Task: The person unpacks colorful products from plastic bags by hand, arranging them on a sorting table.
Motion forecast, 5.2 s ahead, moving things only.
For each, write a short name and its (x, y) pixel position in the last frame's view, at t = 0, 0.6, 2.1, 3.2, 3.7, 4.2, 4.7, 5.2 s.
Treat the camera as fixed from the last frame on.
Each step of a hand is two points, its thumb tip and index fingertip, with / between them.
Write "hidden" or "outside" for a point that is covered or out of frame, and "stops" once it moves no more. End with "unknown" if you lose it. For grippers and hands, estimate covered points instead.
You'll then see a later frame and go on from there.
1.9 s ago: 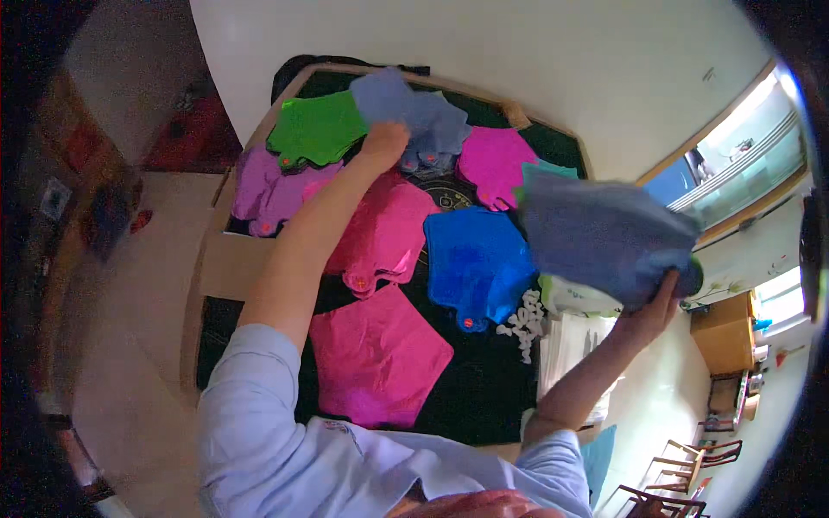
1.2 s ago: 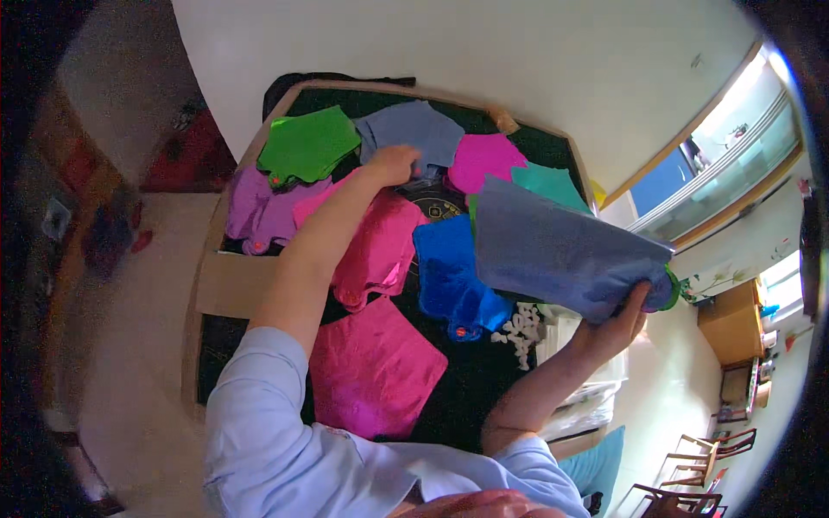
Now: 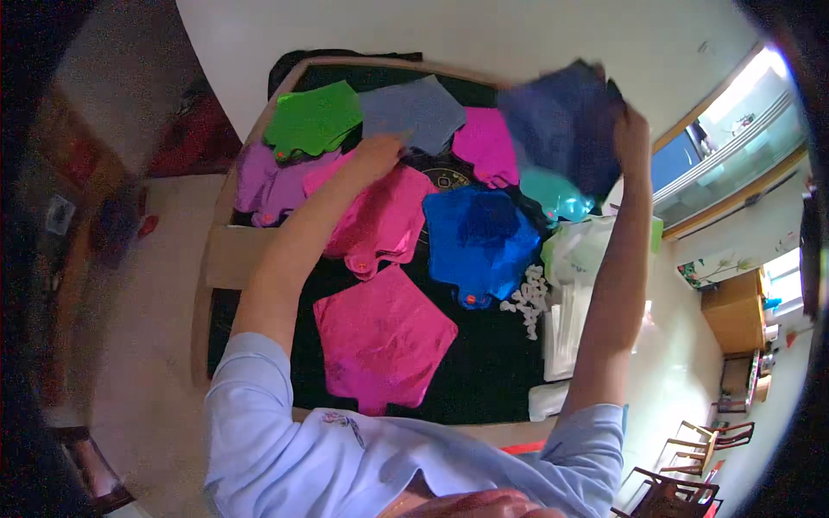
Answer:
bunch of multicolored star foil balloons: (565, 127) (519, 139) (497, 144) (497, 137) (536, 79) (610, 129) (553, 178) (553, 178)
magenta star foil balloon: (486, 142) (486, 142) hidden (481, 149) (540, 105) (613, 128) hidden hidden
left hand: (396, 160)/(405, 138) (471, 190)/(471, 187) (481, 180)/(478, 178) (488, 186)/(489, 170) (490, 192)/(491, 176) (483, 190)/(487, 172) (528, 211)/(535, 204) (535, 219)/(538, 221)
right hand: (611, 106)/(609, 97) (546, 109)/(541, 102) (493, 174)/(484, 167) (501, 147)/(502, 149) (557, 98)/(552, 104) (641, 111)/(641, 118) (544, 200)/(538, 192) (546, 205)/(543, 197)

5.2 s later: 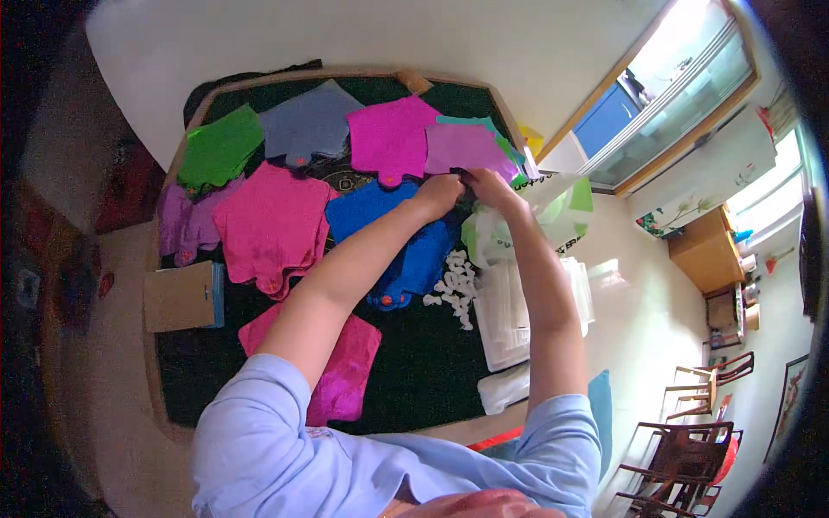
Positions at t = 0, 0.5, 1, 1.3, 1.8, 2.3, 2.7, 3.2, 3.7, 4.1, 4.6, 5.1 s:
bunch of multicolored star foil balloons: (469, 150) (471, 151) (475, 143) (518, 108) (586, 117) (600, 127) (512, 84) (386, 224) (385, 217) (386, 213) (420, 144) (475, 93)
teal star foil balloon: hidden hidden (468, 166) (502, 134) (576, 121) (593, 129) (491, 306) hidden hidden hidden hidden hidden
blue star foil balloon: (402, 246) (402, 246) (402, 246) (402, 246) (402, 246) (402, 246) (402, 246) hidden hidden hidden (425, 168) (473, 121)
left hand: (456, 195)/(459, 197) (458, 184)/(456, 183) (462, 194)/(466, 185) (463, 204)/(470, 187) (464, 204)/(470, 189) (462, 206)/(470, 191) (397, 207)/(404, 189) (377, 295)/(375, 292) (389, 268)/(386, 266) (386, 258)/(385, 255) (405, 273)/(408, 252) (406, 272)/(408, 252)
right hand: (467, 179)/(462, 172) (469, 180)/(463, 170) (483, 166)/(481, 163) (542, 118)/(542, 125) (621, 103)/(616, 104) (638, 109)/(629, 108) (524, 107)/(518, 88) (402, 273)/(385, 260) (403, 261)/(390, 241) (407, 266)/(398, 248) (468, 146)/(470, 137) (539, 77)/(535, 70)

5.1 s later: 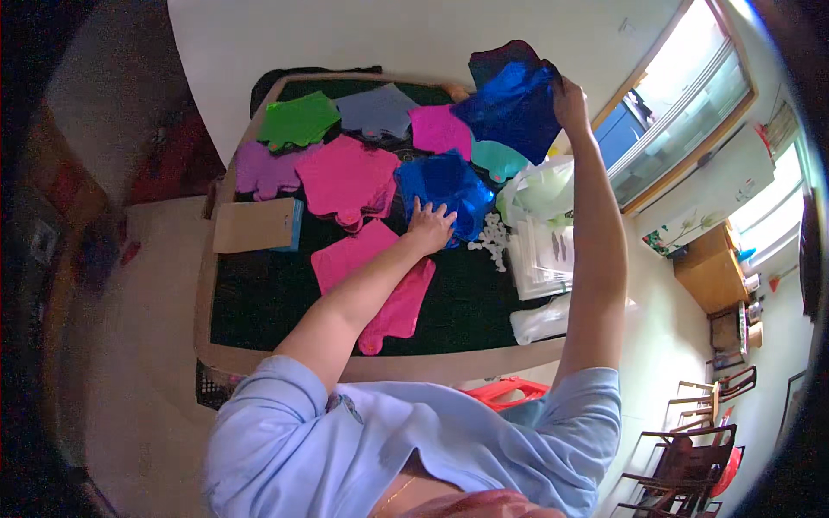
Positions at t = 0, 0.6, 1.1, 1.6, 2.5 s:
bunch of multicolored star foil balloons: (512, 93) (377, 276) (374, 308) stops
left hand: (451, 230)/(453, 215) (330, 244)/(327, 235) (367, 228)/(337, 208) (362, 232)/(340, 211) (355, 225)/(335, 211)
right hand: (554, 83)/(552, 79) (417, 312)/(399, 294) (393, 323)/(382, 296) (358, 219)/(353, 205) (350, 218)/(342, 203)

